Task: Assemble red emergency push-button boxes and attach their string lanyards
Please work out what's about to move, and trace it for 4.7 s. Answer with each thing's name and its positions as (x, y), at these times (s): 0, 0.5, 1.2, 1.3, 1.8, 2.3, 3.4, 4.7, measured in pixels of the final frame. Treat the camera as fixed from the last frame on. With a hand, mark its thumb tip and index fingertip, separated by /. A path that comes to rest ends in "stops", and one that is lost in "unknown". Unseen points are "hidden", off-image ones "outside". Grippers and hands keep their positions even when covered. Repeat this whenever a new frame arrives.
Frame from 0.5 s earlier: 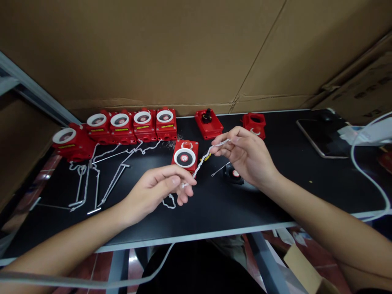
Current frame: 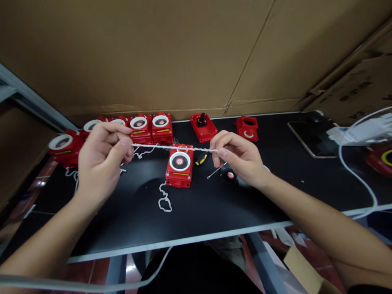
white string lanyard: (174, 148) (182, 135) (184, 140) (184, 140) (170, 169) (144, 218) (176, 202) (180, 206)
left hand: (132, 140)/(129, 133) (136, 137)/(131, 133) (141, 142)/(139, 139) (143, 144)/(141, 139) (157, 166)/(158, 168) (138, 195)/(126, 204) (174, 198)/(175, 202) (179, 196)/(182, 202)
right hand: (218, 150)/(217, 156) (229, 132)/(233, 140) (227, 135)/(231, 140) (228, 136)/(232, 140) (237, 140)/(239, 146) (258, 163)/(255, 158) (261, 158)/(261, 159) (191, 204)/(197, 202)

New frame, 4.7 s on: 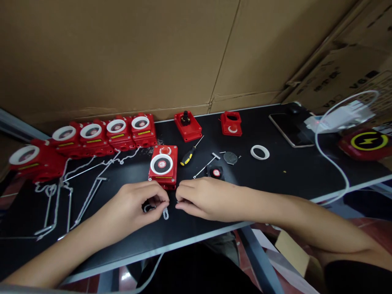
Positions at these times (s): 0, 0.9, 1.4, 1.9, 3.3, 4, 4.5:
red push-button box with white ring: (164, 167) (164, 167) (174, 166) (172, 161) (174, 158) stops
white string lanyard: (165, 212) (166, 209) (165, 209) (141, 191) (162, 193) (167, 192) (168, 191)
left hand: (164, 202)/(167, 208) (156, 207)/(158, 206) (155, 208)/(157, 203) (132, 185)/(129, 188) (161, 190)/(159, 197) (163, 193)/(166, 198) (162, 193)/(166, 196)
right hand: (177, 209)/(184, 205) (185, 196)/(187, 196) (196, 172)/(198, 178) (191, 167)/(194, 170) (171, 201)/(175, 199) (169, 197)/(171, 198) (169, 197)/(171, 197)

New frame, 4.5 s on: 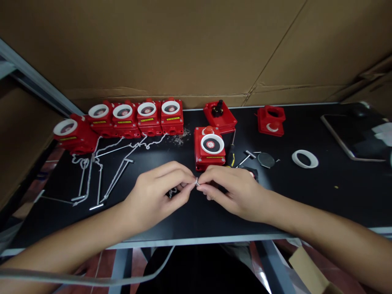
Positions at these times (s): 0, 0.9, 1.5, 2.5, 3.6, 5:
white string lanyard: (197, 183) (197, 182) (193, 178) (209, 169) (213, 176) (200, 193)
small silver screw: (198, 184) (203, 182) (201, 184) (220, 161) (230, 172) (205, 196)
left hand: (190, 184)/(194, 188) (190, 176)/(182, 183) (193, 177)/(183, 185) (192, 177)/(187, 162) (199, 189)/(198, 187) (197, 196)/(197, 189)
right hand: (198, 190)/(199, 191) (202, 191)/(208, 192) (202, 188)/(202, 186) (221, 161)/(218, 173) (229, 172)/(228, 183) (203, 200)/(204, 197)

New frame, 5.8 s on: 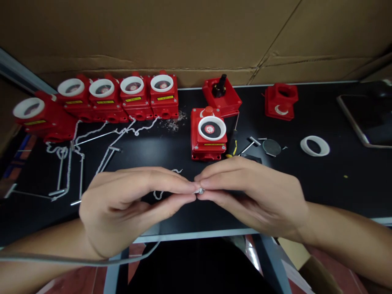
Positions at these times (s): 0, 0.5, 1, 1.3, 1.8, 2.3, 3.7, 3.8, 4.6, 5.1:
small silver screw: (202, 191) (202, 192) (201, 196) (201, 192) (201, 191) (199, 192) (194, 196) (192, 195) (199, 187) (198, 184)
right hand: (203, 197)/(198, 189) (200, 199)/(202, 197) (199, 200)/(201, 197) (204, 201)/(201, 197) (202, 199)/(197, 191) (197, 203)/(199, 196) (196, 206)/(196, 198) (195, 203)/(196, 198) (202, 187)/(207, 195) (200, 186)/(204, 190)

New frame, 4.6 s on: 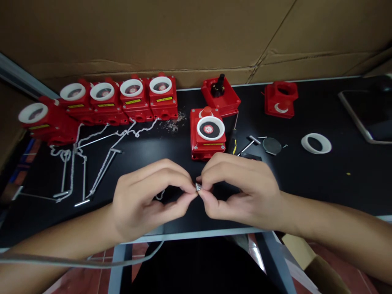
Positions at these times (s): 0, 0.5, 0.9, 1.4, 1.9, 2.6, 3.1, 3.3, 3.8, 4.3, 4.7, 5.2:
red push-button box with white ring: (208, 134) (208, 134) (208, 134) (208, 134) (208, 134) (198, 145) (188, 167) (184, 166) (170, 138) (171, 141) stops
white string lanyard: (197, 188) (195, 186) (196, 188) (194, 185) (224, 157) (219, 156) (210, 159) (227, 160) (213, 174) (213, 172) (212, 170) (210, 170)
small silver screw: (198, 187) (197, 184) (196, 183) (194, 185) (224, 147) (217, 147) (205, 151) (215, 140) (201, 154) stops
left hand: (194, 193)/(195, 195) (195, 192)/(193, 187) (194, 186)/(194, 187) (194, 191)/(184, 196) (176, 154)/(189, 132) (174, 161)/(188, 142) (189, 186)/(188, 147) (185, 185)/(187, 140) (176, 158)/(159, 127) (178, 160)/(161, 126) (180, 161)/(161, 124) (180, 162)/(164, 126)
right hand: (202, 187)/(207, 194) (199, 186)/(203, 190) (198, 184)/(202, 188) (195, 189)/(192, 187) (224, 146)/(226, 148) (217, 146)/(216, 149) (208, 152)/(204, 154) (216, 141)/(216, 146) (199, 155)/(203, 158) (200, 157)/(206, 159) stops

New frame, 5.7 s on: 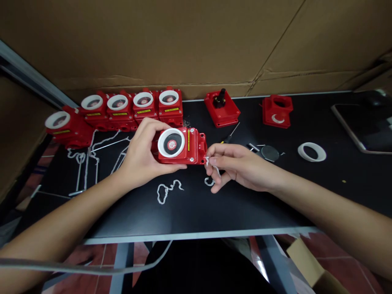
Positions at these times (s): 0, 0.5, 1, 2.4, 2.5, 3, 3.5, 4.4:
red push-button box with white ring: (179, 146) (180, 151) (179, 146) (173, 141) (174, 141) (171, 136) stops
white string lanyard: (213, 174) (213, 177) (212, 172) (200, 155) (200, 155) (199, 153) stops
small silver screw: (207, 158) (208, 163) (207, 157) (202, 150) (202, 150) (200, 145) (199, 143) (198, 142)
yellow and black screwdriver: (228, 138) (228, 138) (228, 138) (219, 150) (252, 128) (256, 115) (253, 117) (248, 118)
left hand: (185, 165)/(172, 134) (188, 170)/(175, 136) (188, 166)/(172, 132) (180, 160)/(164, 128) (180, 160)/(163, 129) (179, 157)/(158, 127) (179, 156)/(156, 127) (178, 153)/(156, 127)
right hand: (204, 162)/(208, 164) (206, 161)/(211, 169) (206, 155)/(208, 164) (223, 152)/(211, 151) (236, 135)/(228, 129) (279, 80)/(280, 99) (276, 84)/(273, 101) (264, 100)/(262, 105)

